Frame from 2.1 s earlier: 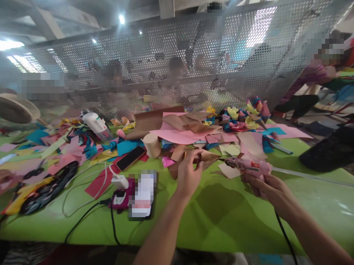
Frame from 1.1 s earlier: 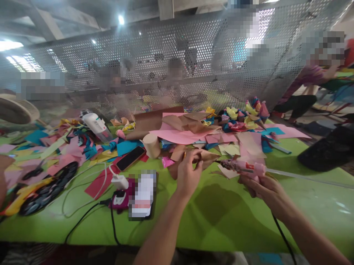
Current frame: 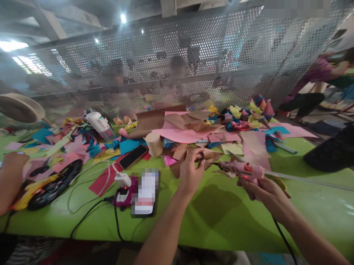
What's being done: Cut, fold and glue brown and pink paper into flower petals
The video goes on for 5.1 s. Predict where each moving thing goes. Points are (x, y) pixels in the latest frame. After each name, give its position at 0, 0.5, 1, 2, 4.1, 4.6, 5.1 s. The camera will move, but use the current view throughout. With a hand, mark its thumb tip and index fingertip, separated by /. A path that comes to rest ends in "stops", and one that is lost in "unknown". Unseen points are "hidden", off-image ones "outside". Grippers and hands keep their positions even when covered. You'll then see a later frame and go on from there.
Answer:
pink hot glue gun: (246, 170) (241, 173) (241, 174) hidden hidden hidden (317, 181)
left hand: (201, 161)/(204, 152) (201, 161)/(203, 151) (201, 161)/(203, 151) (201, 161)/(202, 150) (198, 156)/(193, 148) stops
right hand: (240, 179)/(242, 191) (236, 183)/(242, 196) (235, 185)/(236, 193) unknown

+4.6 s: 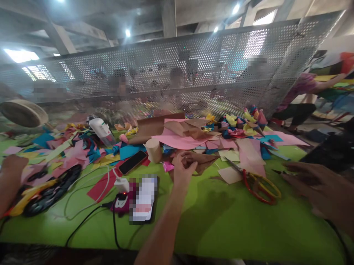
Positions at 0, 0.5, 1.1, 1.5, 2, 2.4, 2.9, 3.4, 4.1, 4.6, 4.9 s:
brown paper cone: (203, 159) (203, 161) (208, 167) stops
left hand: (198, 162)/(190, 154) (200, 164)/(191, 155) (207, 165)/(200, 166) (206, 165)/(198, 167) (207, 165)/(199, 168) (208, 165)/(200, 169) (207, 166)/(200, 170) (210, 166)/(206, 166) (209, 168)/(210, 167) stops

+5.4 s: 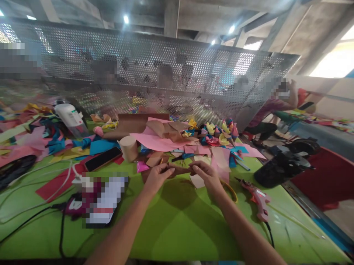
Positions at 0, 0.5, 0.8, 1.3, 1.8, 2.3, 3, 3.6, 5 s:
left hand: (177, 170)/(177, 169) (177, 171)/(176, 171) (177, 170)/(174, 173) (180, 174)/(181, 176) (182, 177)/(184, 178) (178, 169)/(175, 173) (174, 167)/(172, 170) (174, 166)/(172, 170) (178, 170)/(178, 174)
right hand: (192, 166)/(189, 167) (188, 172)/(190, 175) (187, 174)/(186, 171) (185, 176)/(186, 176) (183, 177)/(185, 178) (190, 170)/(188, 172) (191, 169)/(190, 171) (189, 171)/(188, 174) (184, 176)/(185, 180)

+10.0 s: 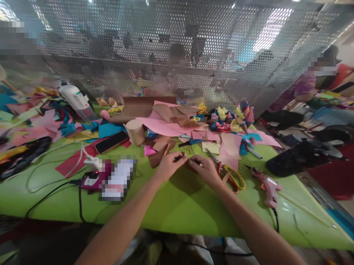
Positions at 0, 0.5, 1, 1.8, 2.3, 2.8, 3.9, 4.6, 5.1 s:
brown paper cone: (185, 163) (185, 163) (184, 161) (185, 155) (182, 155) stops
left hand: (188, 159)/(186, 161) (187, 158)/(186, 160) (188, 157)/(186, 160) (183, 152)/(182, 154) (179, 150)/(178, 151) (180, 150)/(179, 151) (181, 150)/(179, 150) (179, 149)/(176, 152) (180, 150)/(176, 153)
right hand: (188, 161)/(188, 166) (187, 162)/(187, 166) (188, 162)/(188, 166) (190, 159)/(191, 163) (192, 158)/(191, 163) (192, 158)/(190, 163) (194, 155)/(190, 159) (191, 159)/(189, 159) (189, 160)/(189, 162)

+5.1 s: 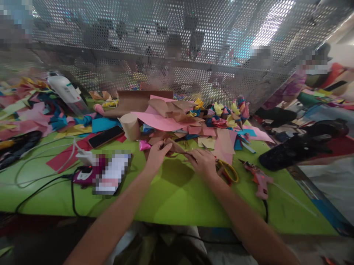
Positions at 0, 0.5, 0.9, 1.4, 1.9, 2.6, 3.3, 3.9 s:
brown paper cone: (176, 148) (177, 150) (179, 148) (180, 149) (182, 159) (181, 159) (182, 152) (182, 153)
left hand: (175, 144)/(172, 147) (175, 145)/(170, 150) (181, 151)/(176, 137) (182, 155)/(183, 151) (176, 162)/(181, 160) (177, 162)/(178, 161) (188, 162)/(184, 159) (186, 155)/(180, 160)
right hand: (185, 154)/(184, 157) (185, 155)/(184, 160) (183, 156)/(183, 161) (188, 155)/(186, 153) (183, 164)/(180, 165) (183, 166)/(179, 164) (185, 156)/(182, 160) (184, 158)/(183, 162)

